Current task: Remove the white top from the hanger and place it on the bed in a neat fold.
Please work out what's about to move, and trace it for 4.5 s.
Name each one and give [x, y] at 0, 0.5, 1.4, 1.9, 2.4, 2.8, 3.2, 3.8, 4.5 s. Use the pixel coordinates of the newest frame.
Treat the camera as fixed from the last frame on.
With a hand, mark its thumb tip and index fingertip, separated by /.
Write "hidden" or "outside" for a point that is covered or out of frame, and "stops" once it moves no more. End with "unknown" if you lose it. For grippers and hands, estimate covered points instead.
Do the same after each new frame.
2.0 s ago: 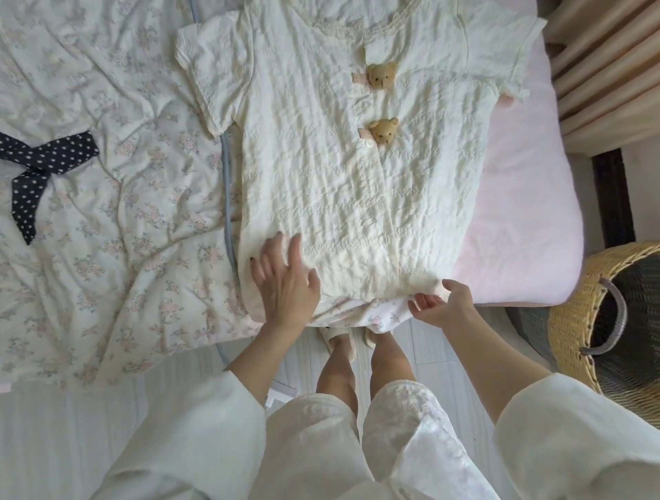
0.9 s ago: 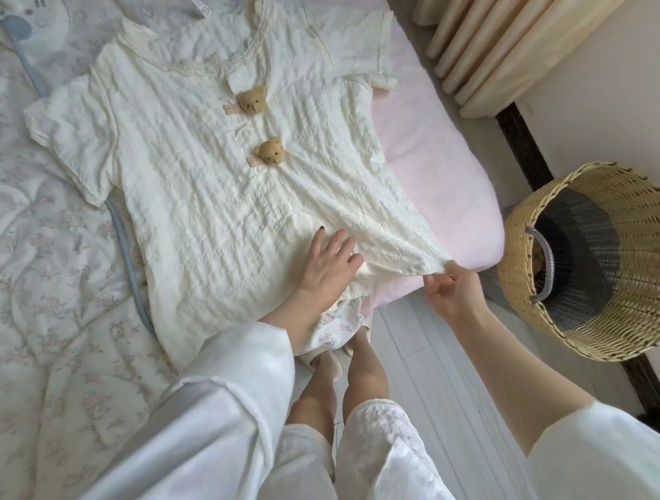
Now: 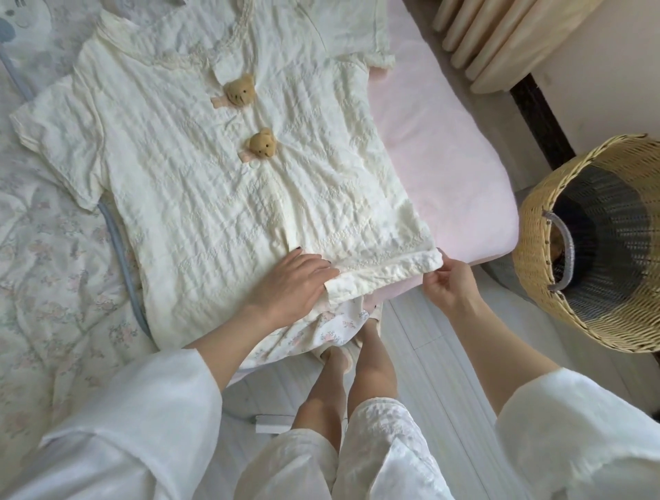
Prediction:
white top with bear decorations: [253, 180] [255, 179] [256, 180] [257, 178] [258, 179] [256, 175] [281, 152] [265, 125] [267, 148]
left hand: [315, 286]/[330, 272] [318, 274]/[339, 261] [303, 292]/[327, 291] [315, 289]/[332, 282] [330, 306]/[339, 296] [322, 198]/[330, 177] [315, 70]/[313, 51] outside [231, 15]/[224, 25]
right hand: [418, 257]/[427, 251] [474, 263]/[460, 238] [453, 280]/[428, 259] [431, 278]/[422, 260] [412, 285]/[395, 261] [402, 196]/[398, 184] [375, 46]/[373, 66] [287, 53]/[277, 26] [309, 123]/[294, 81]

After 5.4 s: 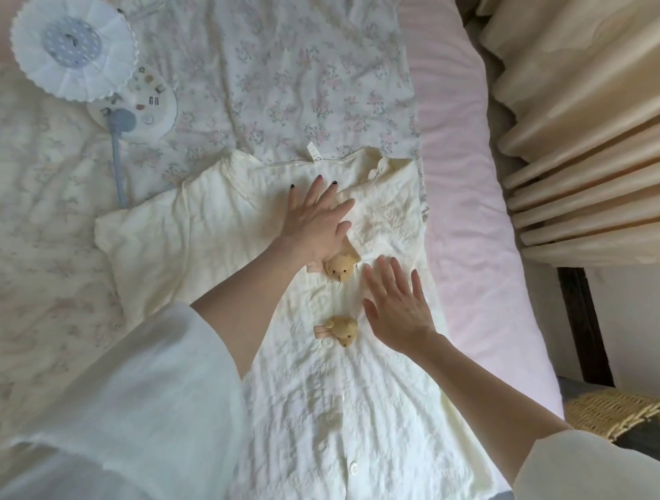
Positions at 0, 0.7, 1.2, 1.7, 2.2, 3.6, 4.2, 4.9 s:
white top with bear decorations: [330, 335] [297, 346] [277, 355] [296, 341] [313, 334] [331, 312] [320, 273] [327, 336]
left hand: [347, 218]/[351, 195] [128, 280]/[142, 304] [157, 232]/[182, 237] [216, 208]/[215, 182] [269, 184]/[260, 178] [284, 194]/[246, 132] [230, 107]/[214, 97] [229, 339]/[245, 337]
right hand: [367, 297]/[368, 259] [228, 293]/[217, 261] [271, 247]/[251, 254] [226, 294]/[226, 299] [290, 285]/[295, 287] [375, 185]/[378, 129] [380, 106]/[393, 96] [434, 312]/[425, 298]

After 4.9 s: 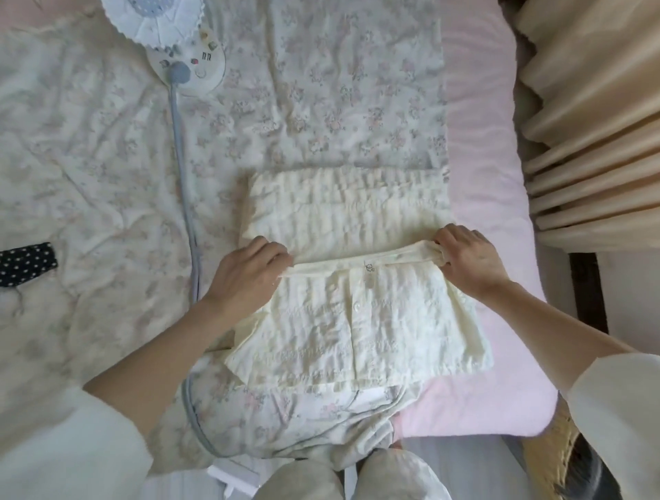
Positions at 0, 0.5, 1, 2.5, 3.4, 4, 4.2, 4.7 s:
white top with bear decorations: [351, 273] [355, 278] [351, 276] [351, 180] [348, 238] stops
left hand: [267, 267]/[281, 265] [287, 266]/[277, 277] [262, 183]/[257, 197] [250, 130]/[250, 111] [324, 228]/[322, 199] [285, 215]/[259, 190] [336, 242]/[326, 206] [287, 250]/[268, 223]
right hand: [448, 263]/[441, 248] [438, 287]/[425, 278] [443, 182]/[439, 185] [452, 134]/[454, 122] [345, 221]/[341, 194] [436, 239]/[453, 216] [383, 246]/[390, 215] [440, 259]/[477, 246]

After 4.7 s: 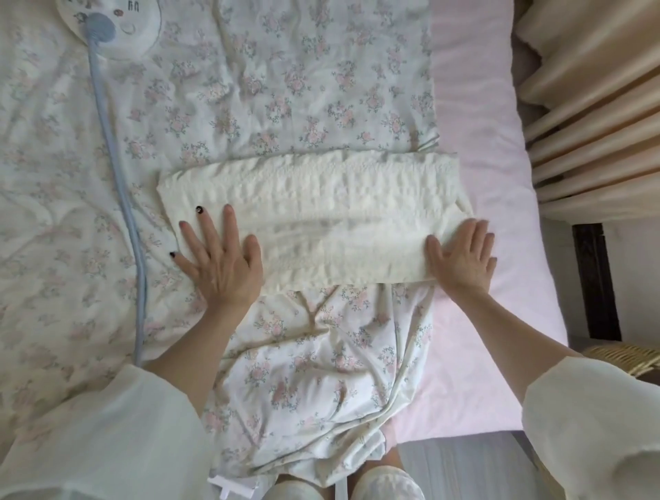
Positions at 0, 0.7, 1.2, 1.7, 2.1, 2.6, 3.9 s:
white top with bear decorations: [320, 222] [328, 217] [341, 182] outside [323, 255] [319, 242] [313, 227]
left hand: [250, 237]/[225, 207] [333, 167]/[317, 147] [327, 93]/[323, 97] outside/[291, 9] [291, 279]/[287, 278] [276, 233]/[268, 236] [257, 155]/[244, 191]
right hand: [432, 238]/[474, 220] [341, 256]/[334, 267] [408, 159]/[440, 174] outside [354, 276]/[363, 284] [363, 273]/[351, 266] [353, 227]/[393, 214]

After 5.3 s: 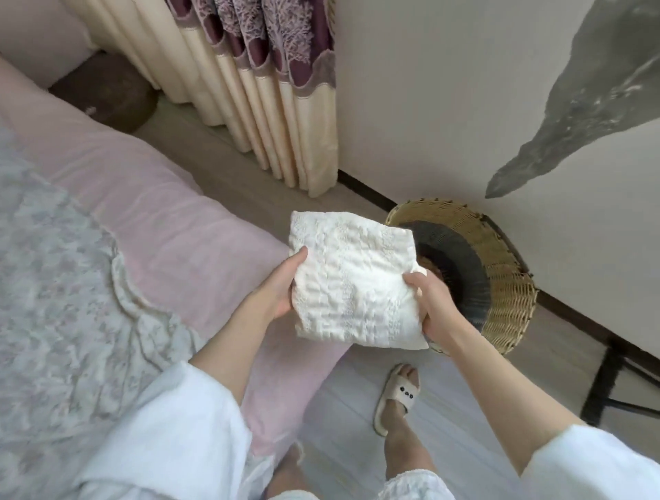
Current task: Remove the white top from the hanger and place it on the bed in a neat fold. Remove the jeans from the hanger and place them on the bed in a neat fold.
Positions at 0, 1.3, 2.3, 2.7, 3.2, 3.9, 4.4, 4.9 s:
white top with bear decorations: [356, 280] [409, 286] [420, 288] stops
left hand: [310, 246]/[327, 257] [399, 298]/[413, 268] [612, 221]/[604, 206] unknown
right hand: [403, 276]/[398, 269] [409, 302]/[419, 274] [652, 252]/[626, 250] unknown

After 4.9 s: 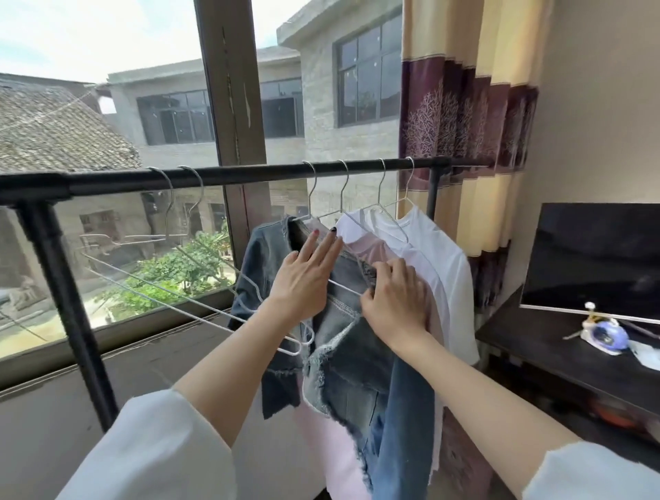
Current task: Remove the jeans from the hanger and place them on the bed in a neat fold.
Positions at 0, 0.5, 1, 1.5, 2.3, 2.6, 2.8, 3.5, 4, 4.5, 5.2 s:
frayed blue denim jacket: [345, 345] [345, 347] [340, 336] [344, 346] [357, 436] [364, 490] outside outside hidden hidden hidden
white wire hanger: [325, 266] [324, 270] [306, 270] [281, 287] [286, 254] [286, 254] [286, 254] [286, 254] hidden hidden hidden
left hand: [322, 275]/[338, 231] [349, 249]/[335, 245] [338, 251]/[328, 248] [282, 256]/[290, 255] [238, 320]/[239, 318] [294, 339]/[299, 336] [325, 443]/[332, 393] unknown
right hand: [372, 291]/[376, 272] [389, 264]/[379, 275] [422, 249]/[401, 237] [409, 254]/[388, 243] [346, 325]/[343, 332] [359, 353]/[351, 363] [371, 379]/[360, 390] outside unknown

